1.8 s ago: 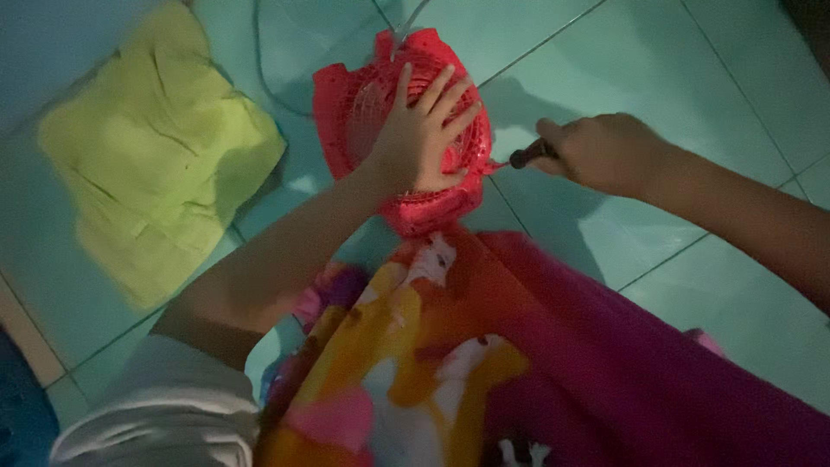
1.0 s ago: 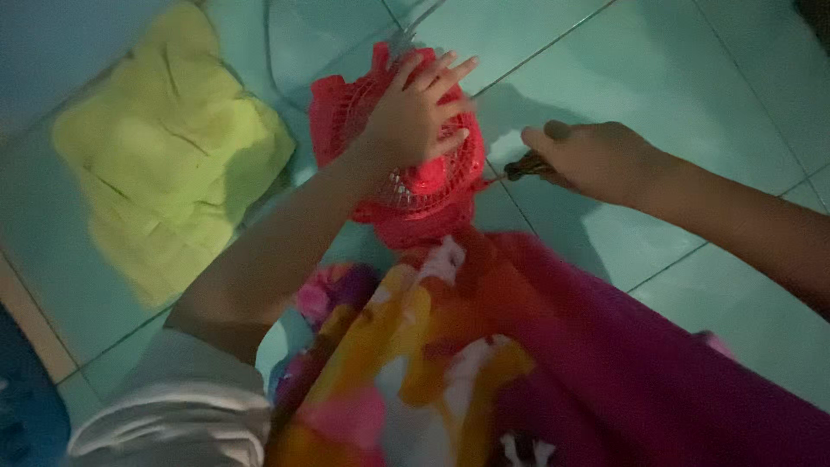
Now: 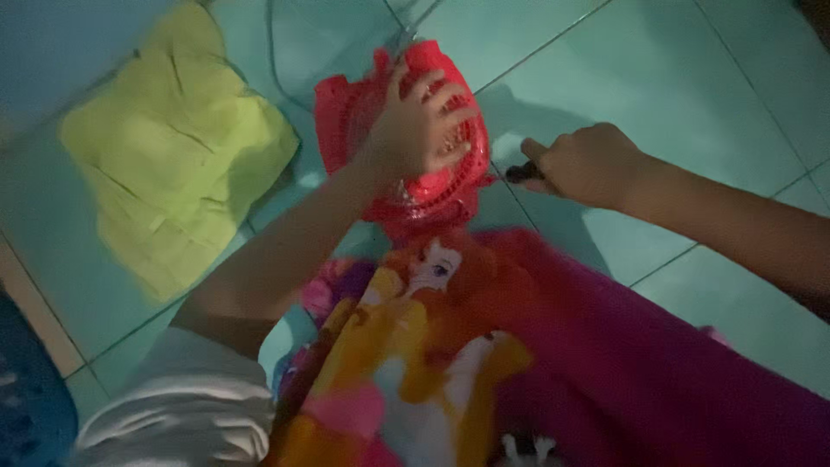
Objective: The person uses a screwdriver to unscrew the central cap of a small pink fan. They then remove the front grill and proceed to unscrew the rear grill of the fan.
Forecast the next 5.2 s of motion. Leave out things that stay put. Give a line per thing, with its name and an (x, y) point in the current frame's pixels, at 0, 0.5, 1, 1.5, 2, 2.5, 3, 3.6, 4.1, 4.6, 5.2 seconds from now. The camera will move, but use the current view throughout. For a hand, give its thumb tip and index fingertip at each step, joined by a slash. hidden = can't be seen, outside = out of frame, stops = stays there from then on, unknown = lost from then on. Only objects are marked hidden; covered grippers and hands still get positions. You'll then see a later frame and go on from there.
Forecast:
small pink fan: (403, 141) (421, 154) (418, 145) stops
left hand: (464, 150)/(470, 111) (479, 172)/(488, 133) (472, 167)/(482, 126) (482, 157)/(487, 121) (483, 154)/(487, 119) (483, 154)/(493, 114) (485, 152)/(499, 120) (488, 150)/(503, 119) (484, 156)/(503, 127) (481, 149)/(492, 131) (486, 148)/(493, 122)
right hand: (528, 189)/(543, 155) (549, 179)/(540, 154) (535, 185)/(533, 139) (547, 181)/(543, 164) (539, 171)/(538, 148) (542, 173)/(522, 152) (530, 176)/(552, 150) (526, 179)/(535, 167) (560, 166)/(545, 151) (521, 180)/(549, 152) (514, 168)/(549, 154)

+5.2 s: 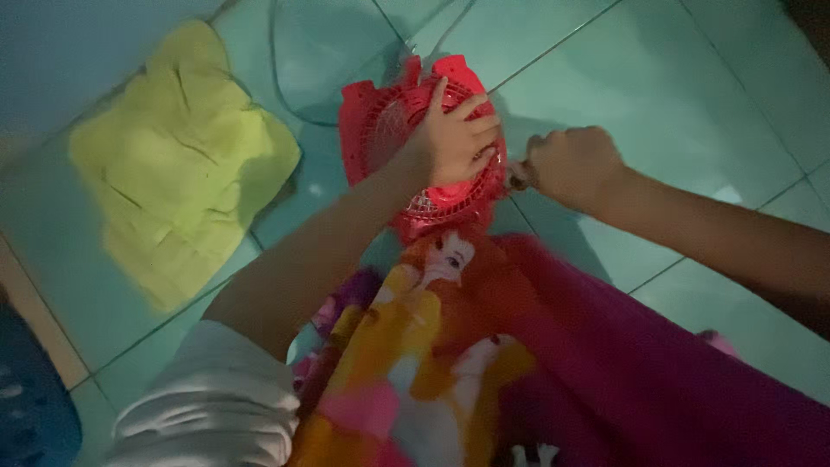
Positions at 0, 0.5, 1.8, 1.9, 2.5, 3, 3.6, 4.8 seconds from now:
small pink fan: (423, 150) (418, 147) (417, 149) (417, 145) (413, 144) (410, 146) (409, 147) (402, 146)
black-handled screwdriver: (524, 176) (528, 165) (549, 181) (550, 177) (515, 160) (520, 171) (517, 171) (481, 234)
left hand: (488, 155)/(494, 129) (488, 153)/(492, 132) (478, 156)/(487, 136) (477, 155)/(486, 135) (470, 134)/(467, 90) (460, 120)/(469, 92) (458, 117)/(468, 95) (454, 110)/(454, 82)
right hand: (516, 174)/(550, 160) (534, 179)/(537, 152) (540, 188)/(589, 185) (553, 198)/(568, 168) (506, 173)/(535, 152) (535, 185)/(527, 154) (504, 184)/(534, 158) (521, 190)/(491, 182)

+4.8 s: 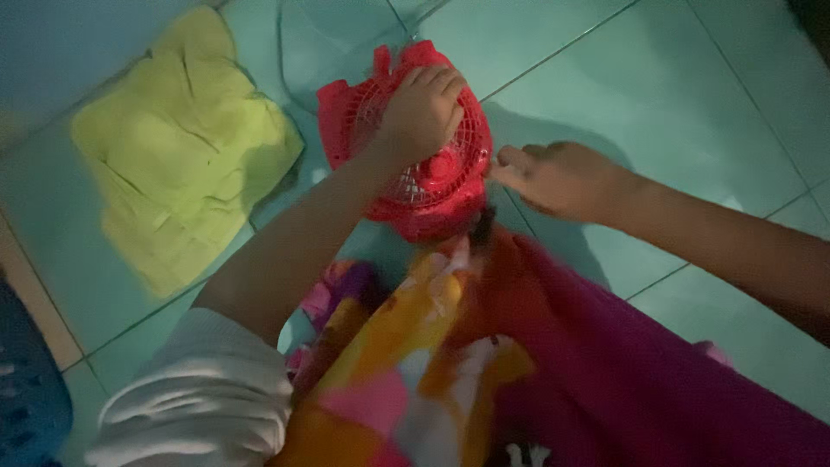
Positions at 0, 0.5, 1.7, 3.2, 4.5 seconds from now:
black-handled screwdriver: (482, 231) hidden (549, 159) (513, 172) (521, 166)
left hand: (459, 106)/(460, 78) (455, 110)/(457, 85) (467, 122)/(472, 95) (476, 119)/(472, 107) (454, 157)/(452, 97)
right hand: (524, 188)/(495, 179) (488, 255)/(467, 241) (548, 176)/(551, 151) (533, 184)/(508, 164) (528, 166)/(529, 155)

